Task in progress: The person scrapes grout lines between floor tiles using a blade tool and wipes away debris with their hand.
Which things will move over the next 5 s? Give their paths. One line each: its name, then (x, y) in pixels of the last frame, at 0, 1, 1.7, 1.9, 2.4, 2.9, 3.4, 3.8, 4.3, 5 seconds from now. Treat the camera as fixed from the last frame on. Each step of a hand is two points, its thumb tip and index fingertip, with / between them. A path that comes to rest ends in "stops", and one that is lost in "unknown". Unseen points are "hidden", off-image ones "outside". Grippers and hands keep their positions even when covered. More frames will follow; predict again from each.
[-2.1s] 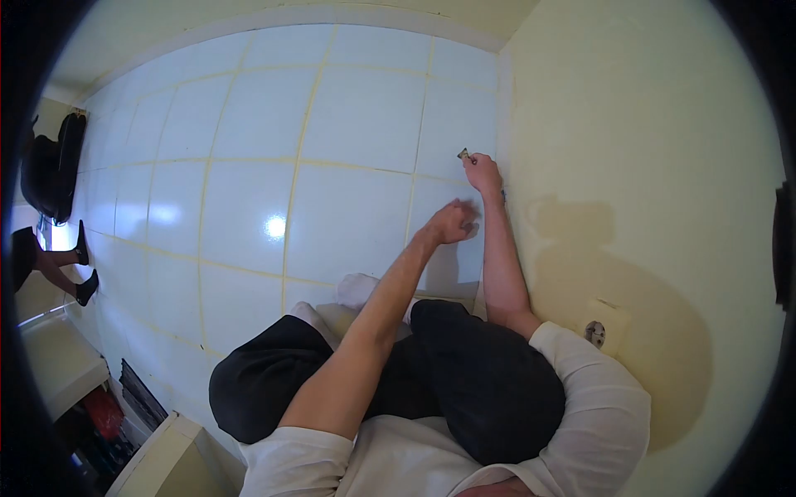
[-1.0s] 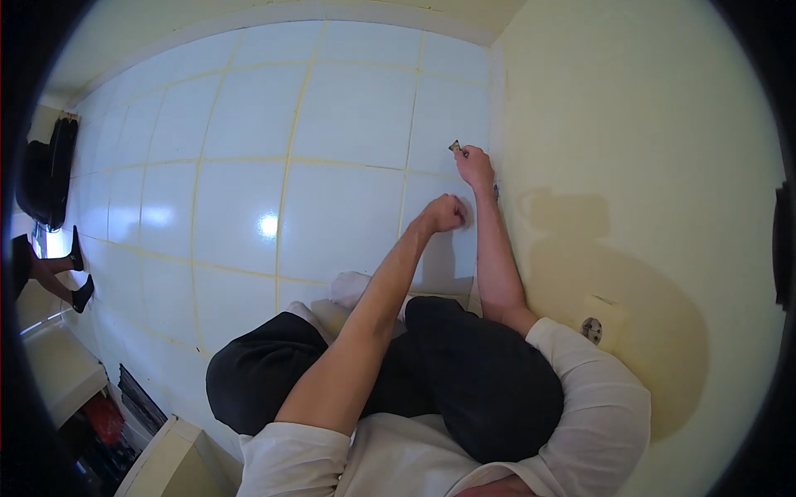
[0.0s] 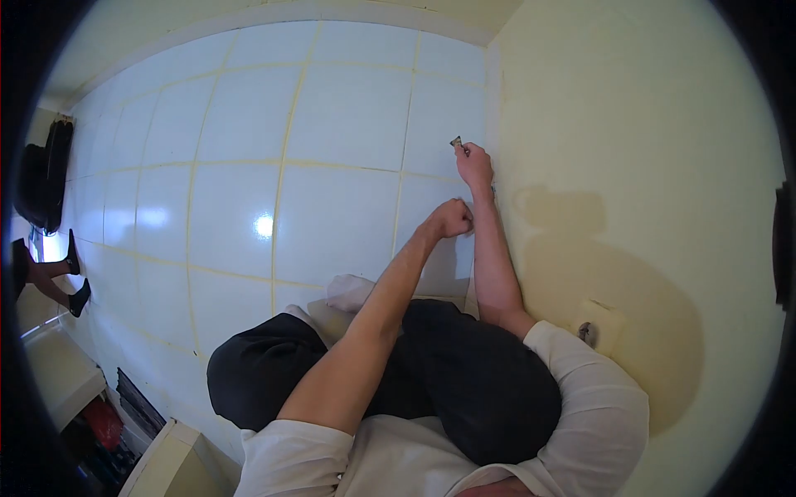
small metal scraper with black handle: (463, 147) (431, 170) (434, 170) (433, 170) (429, 170) (431, 169) (431, 170) (434, 171) (430, 171) (441, 175)
right hand: (457, 145)/(461, 150) (425, 172)/(432, 175) (426, 172)/(433, 172) (423, 172)/(432, 173) (421, 170)/(429, 175) (420, 169)/(430, 175) (422, 170)/(430, 176) (424, 174)/(435, 179) (421, 174)/(431, 177) (435, 171)/(440, 179)

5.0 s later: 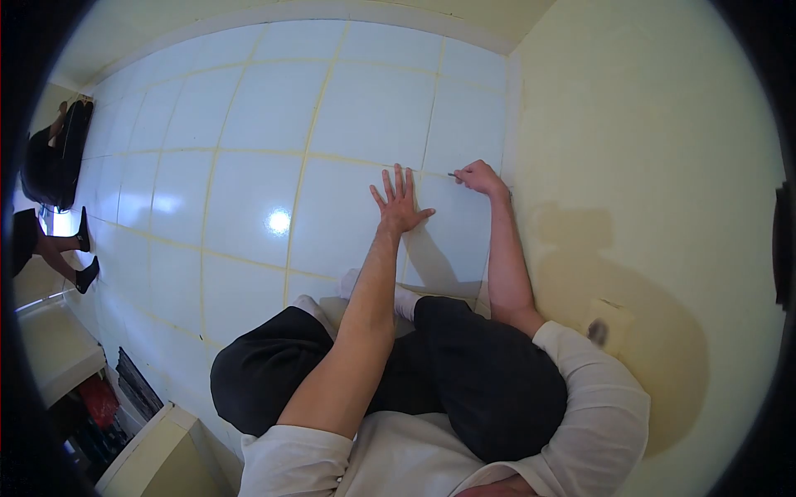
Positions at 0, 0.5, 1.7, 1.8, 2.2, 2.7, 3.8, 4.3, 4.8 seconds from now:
small metal scraper with black handle: (459, 176) (456, 184) (446, 181) (445, 181) (461, 162) (469, 153) (467, 152) (458, 154) (475, 163)
right hand: (453, 173)/(458, 181) (451, 180)/(460, 183) (440, 180)/(448, 180) (438, 179)/(446, 180) (456, 158)/(458, 167) (462, 154)/(468, 157) (464, 153)/(468, 154) (458, 147)/(459, 150) (472, 158)/(473, 157)

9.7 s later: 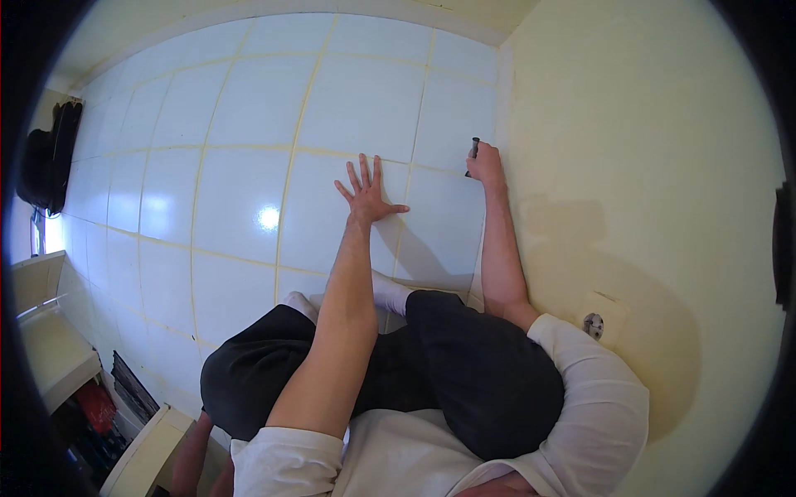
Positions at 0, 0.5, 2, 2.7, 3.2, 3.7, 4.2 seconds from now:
small metal scraper with black handle: (473, 155) (456, 155) (472, 162) (478, 159) (475, 159) (465, 158) (469, 156)
right hand: (470, 157)/(473, 154) (450, 157)/(457, 154) (468, 162)/(470, 168) (471, 159)/(476, 163) (468, 160)/(475, 161) (460, 158)/(468, 157) (463, 156)/(472, 156)

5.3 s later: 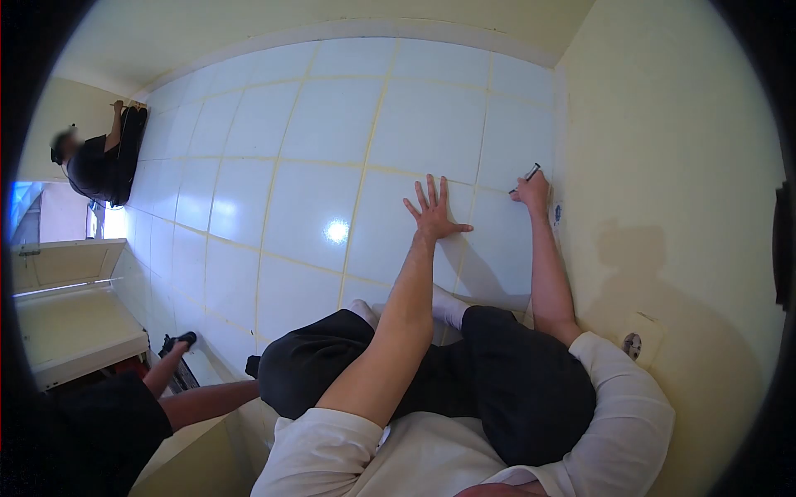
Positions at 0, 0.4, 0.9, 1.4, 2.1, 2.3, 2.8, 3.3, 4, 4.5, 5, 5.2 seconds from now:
small metal scraper with black handle: (525, 179) (527, 179) (523, 178) (521, 175) (532, 179) (522, 178) (519, 177) (539, 150) (541, 159) stops
right hand: (518, 178)/(526, 179) (522, 180)/(531, 178) (517, 178)/(525, 177) (514, 179)/(522, 176) (527, 180)/(534, 180) (516, 177)/(523, 177) (513, 176)/(521, 177) (532, 149)/(539, 150) (533, 157)/(540, 157) stops

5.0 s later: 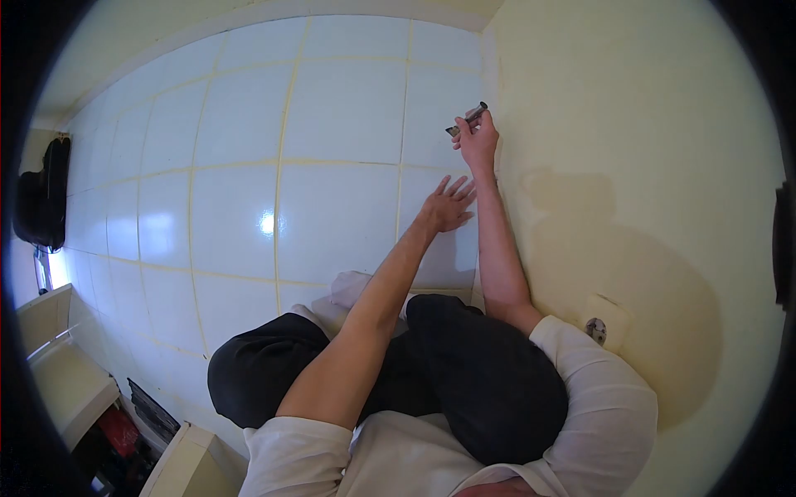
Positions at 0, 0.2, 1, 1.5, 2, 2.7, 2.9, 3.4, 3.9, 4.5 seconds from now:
small metal scraper with black handle: (468, 119) (469, 121) (468, 126) (469, 126) (469, 131) (462, 140) (462, 140) (448, 140) (457, 142) (459, 143)
left hand: (469, 214)/(475, 186) (447, 180)/(428, 154) (449, 187)/(437, 155) (459, 215)/(465, 188) (441, 217)/(456, 191) unknown
right hand: (458, 117)/(467, 118) (458, 119)/(467, 120) (458, 124)/(468, 124) (459, 124)/(469, 124) (458, 130)/(472, 128) (455, 142)/(469, 133) (456, 144)/(469, 133) (445, 146)/(454, 134) (449, 147)/(458, 138) (451, 143)/(462, 140)

